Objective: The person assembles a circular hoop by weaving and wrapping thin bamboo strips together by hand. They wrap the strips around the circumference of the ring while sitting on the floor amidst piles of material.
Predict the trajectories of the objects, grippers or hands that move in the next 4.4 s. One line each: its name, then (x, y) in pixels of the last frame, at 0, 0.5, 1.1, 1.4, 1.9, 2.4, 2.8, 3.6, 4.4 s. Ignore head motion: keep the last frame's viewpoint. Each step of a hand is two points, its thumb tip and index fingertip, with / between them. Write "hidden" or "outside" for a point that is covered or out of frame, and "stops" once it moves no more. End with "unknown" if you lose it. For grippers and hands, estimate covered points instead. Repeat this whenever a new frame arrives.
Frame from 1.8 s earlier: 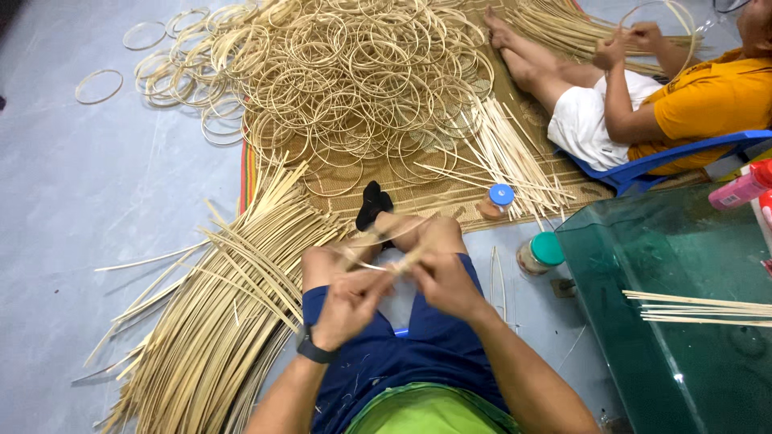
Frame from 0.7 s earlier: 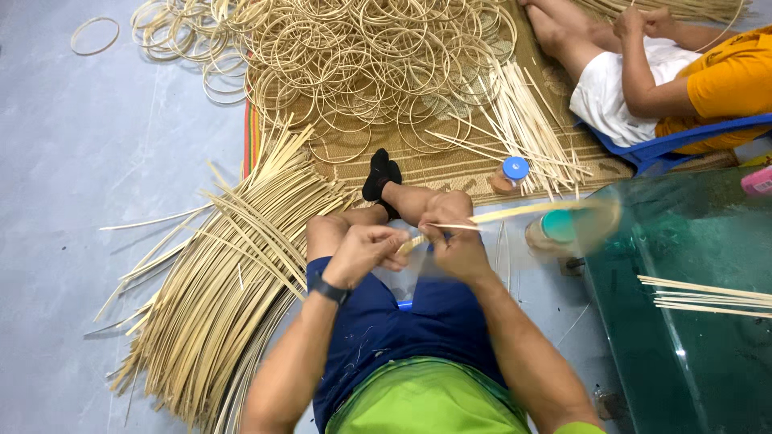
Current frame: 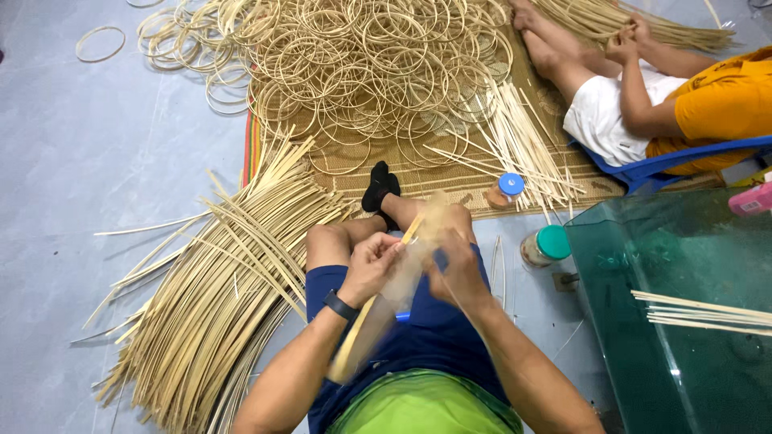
bamboo hoop: (384, 289) (346, 281) (327, 274) (364, 287) (387, 323) (385, 223) (406, 258) (322, 204) (432, 312)
thin pale binding strip: (444, 283) (406, 259) (437, 252) (404, 334) (352, 284) (389, 229) (396, 257) (732, 202) (466, 208)
left hand: (404, 244)/(406, 245) (386, 235)/(391, 232) (394, 228)/(401, 228) (406, 233)/(414, 231) (416, 236)/(412, 251) (345, 203)/(345, 197) (382, 235)/(385, 226) (326, 236)/(322, 229) (385, 211)/(396, 257)
right hand: (421, 256)/(424, 243) (420, 301)/(413, 290) (452, 239)/(440, 216) (412, 255)/(411, 248) (427, 240)/(430, 239) (549, 222)/(544, 199) (391, 280)/(403, 297) (649, 221)/(632, 220) (384, 268)/(407, 245)

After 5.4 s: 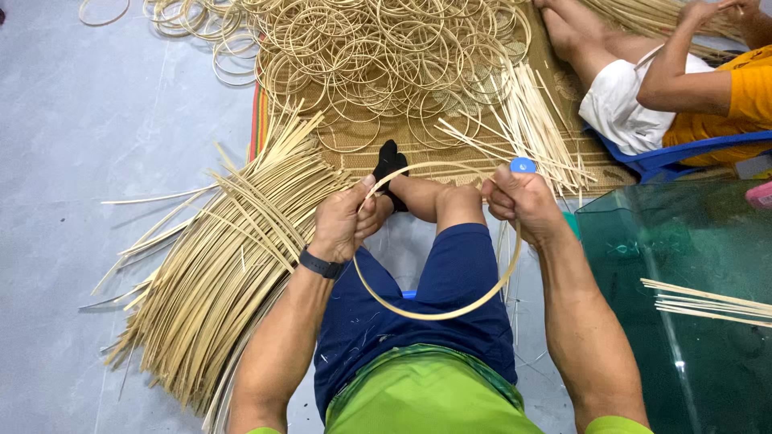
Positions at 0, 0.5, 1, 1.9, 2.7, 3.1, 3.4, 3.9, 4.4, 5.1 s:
bamboo hoop: (437, 241) (434, 224) hidden hidden hidden hidden hidden hidden hidden hidden
thin pale binding strip: (473, 172) (479, 155) (456, 167) (441, 243) (707, 211) (693, 211) (446, 239) (408, 279) (438, 296) (447, 203)
flat bamboo strip hoop: hidden hidden hidden (264, 247) (458, 261) (449, 259) (401, 271) (396, 251) (398, 256) (431, 154)
left hand: (364, 178)/(364, 207) (367, 158)/(371, 184) (296, 234)/(300, 240) (286, 270)/(285, 281) (325, 293)/(325, 290) (199, 250)/(198, 249) (334, 194)/(343, 179) (410, 223)/(404, 234) (410, 244)/(397, 257) (404, 202)/(415, 197)
right hand: (506, 164)/(489, 192) (514, 165)/(495, 194) (465, 161)/(455, 162) (456, 236)/(460, 236) (654, 196)/(689, 183) (643, 181)/(672, 164) (449, 211)/(433, 200) (440, 229)/(412, 226) (433, 245)/(436, 231) (469, 219)/(472, 217)

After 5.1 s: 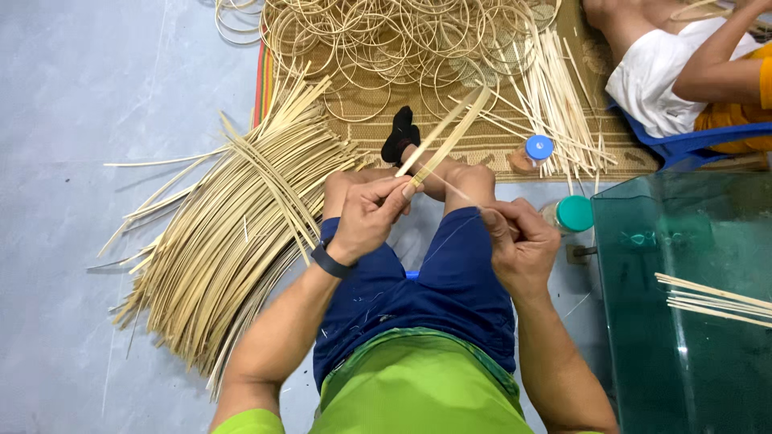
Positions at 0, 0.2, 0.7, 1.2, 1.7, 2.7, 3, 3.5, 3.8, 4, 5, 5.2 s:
thin pale binding strip: (458, 193) (454, 202) (455, 203) (439, 198) (421, 171) (364, 204) (466, 215) (463, 200) (462, 191) (460, 192) (449, 200) (465, 253)
flat bamboo strip hoop: (444, 136) (444, 135) (439, 138) (488, 208) (419, 178) (419, 184) (483, 227) (397, 182) (467, 217) (476, 233) (494, 168) (461, 293)
left hand: (411, 189)/(424, 183) (404, 188)/(419, 182) (408, 189)/(421, 184) (446, 232)/(454, 236) (430, 206)/(425, 211) (423, 234)/(419, 237) (427, 255)/(435, 261) (402, 232)/(405, 231) (421, 266)/(434, 267) (444, 276)/(453, 278) (411, 199)/(406, 186) (410, 222)/(414, 218)
right hand: (481, 212)/(485, 208) (478, 215)/(482, 214) (481, 213)/(483, 220) (433, 176)/(442, 181) (423, 197)/(427, 188) (413, 240)/(406, 236) (440, 211)/(434, 216) (413, 230)/(405, 230) (429, 212)/(425, 220) (421, 219)/(417, 225) (417, 203)/(415, 196) (417, 218)/(419, 214)

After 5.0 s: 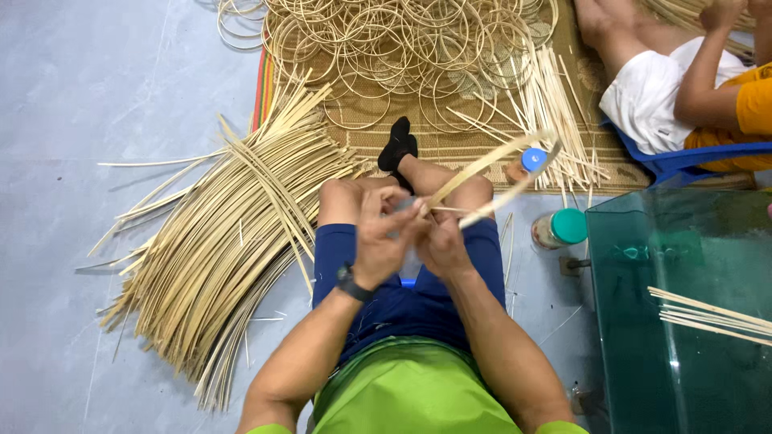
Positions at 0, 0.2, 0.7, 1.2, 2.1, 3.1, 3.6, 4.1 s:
thin pale binding strip: (449, 210) (463, 263) (422, 233) (383, 205) hidden (423, 183) (451, 179) (494, 174)
flat bamboo strip hoop: (495, 181) (458, 302) (415, 263) (399, 289) (405, 191) (494, 251) (451, 258) (438, 278)
left hand: (413, 208)/(408, 196) (409, 231)/(414, 226) (411, 216)/(415, 220) (415, 227)/(420, 230) (356, 174)/(355, 171) (425, 215)/(417, 223) (402, 216)/(405, 217) (402, 185)/(419, 220)
right hand: (418, 213)/(415, 206) (417, 227)/(419, 223) (424, 233)/(435, 212) (426, 232)/(424, 229) (518, 206)/(501, 207) (438, 163)/(434, 164) (430, 210)/(429, 223) (415, 232)/(414, 177)

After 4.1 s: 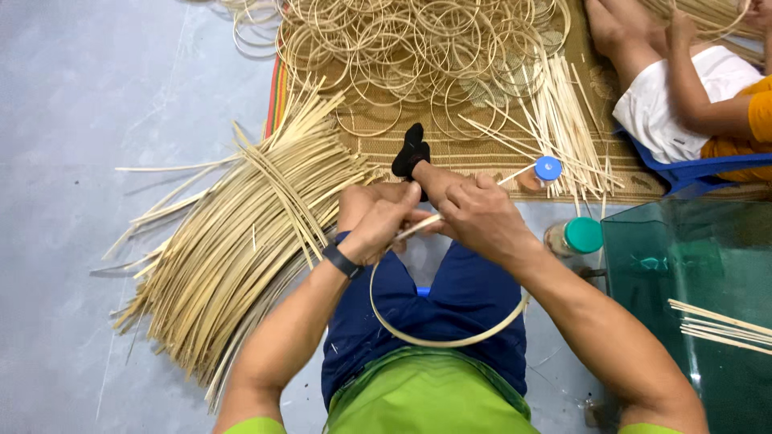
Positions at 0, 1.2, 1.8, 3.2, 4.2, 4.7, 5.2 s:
thin pale binding strip: (507, 178) (468, 160) hidden (467, 209) (490, 245) (725, 334) (443, 194)
flat bamboo strip hoop: (449, 283) (446, 236) (441, 193) hidden hidden hidden hidden
flat bamboo strip hoop: hidden hidden hidden (307, 220) (317, 276) (510, 270) (421, 269)
left hand: (412, 189)/(430, 225) (381, 174)/(383, 206) (351, 161)/(360, 187) (330, 232)/(325, 239) (396, 247)/(394, 237) (264, 273)/(261, 278) (320, 177)/(336, 174)
right hand: (426, 236)/(425, 182) (476, 182)/(486, 194) (538, 172)/(507, 184) (478, 241)/(463, 249) (484, 208)/(483, 203) (762, 269)/(765, 264) (495, 196)/(483, 174)

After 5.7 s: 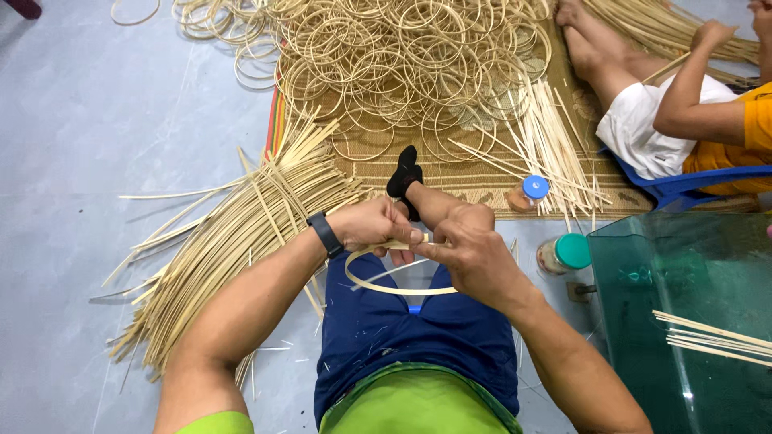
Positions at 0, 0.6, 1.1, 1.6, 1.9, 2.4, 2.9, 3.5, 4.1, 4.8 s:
thin pale binding strip: (392, 271) (424, 267) (484, 204) (466, 199) (458, 207) (450, 219) (453, 224) (418, 205) (423, 242) (431, 302)
flat bamboo strip hoop: (404, 268) (400, 262) (441, 124) (449, 131) (448, 138) (462, 151) (470, 175) (428, 214) (472, 239) (427, 228)
left hand: (420, 237)/(414, 250) (408, 256)/(417, 260) (403, 186)/(421, 186) (417, 198)/(430, 190) (417, 200)/(432, 192) (419, 201)/(432, 200) (421, 211)/(431, 214) (431, 240)/(436, 237) (434, 261)/(440, 265) (432, 265)/(434, 263)
right hand: (447, 256)/(414, 245) (441, 257)/(435, 243) (488, 236)/(485, 233) (485, 223)/(489, 220) (475, 226)/(479, 225) (468, 232)/(473, 233) (476, 234)/(480, 237) (472, 232)/(478, 223) (476, 249)/(468, 255) (440, 267)/(430, 259)

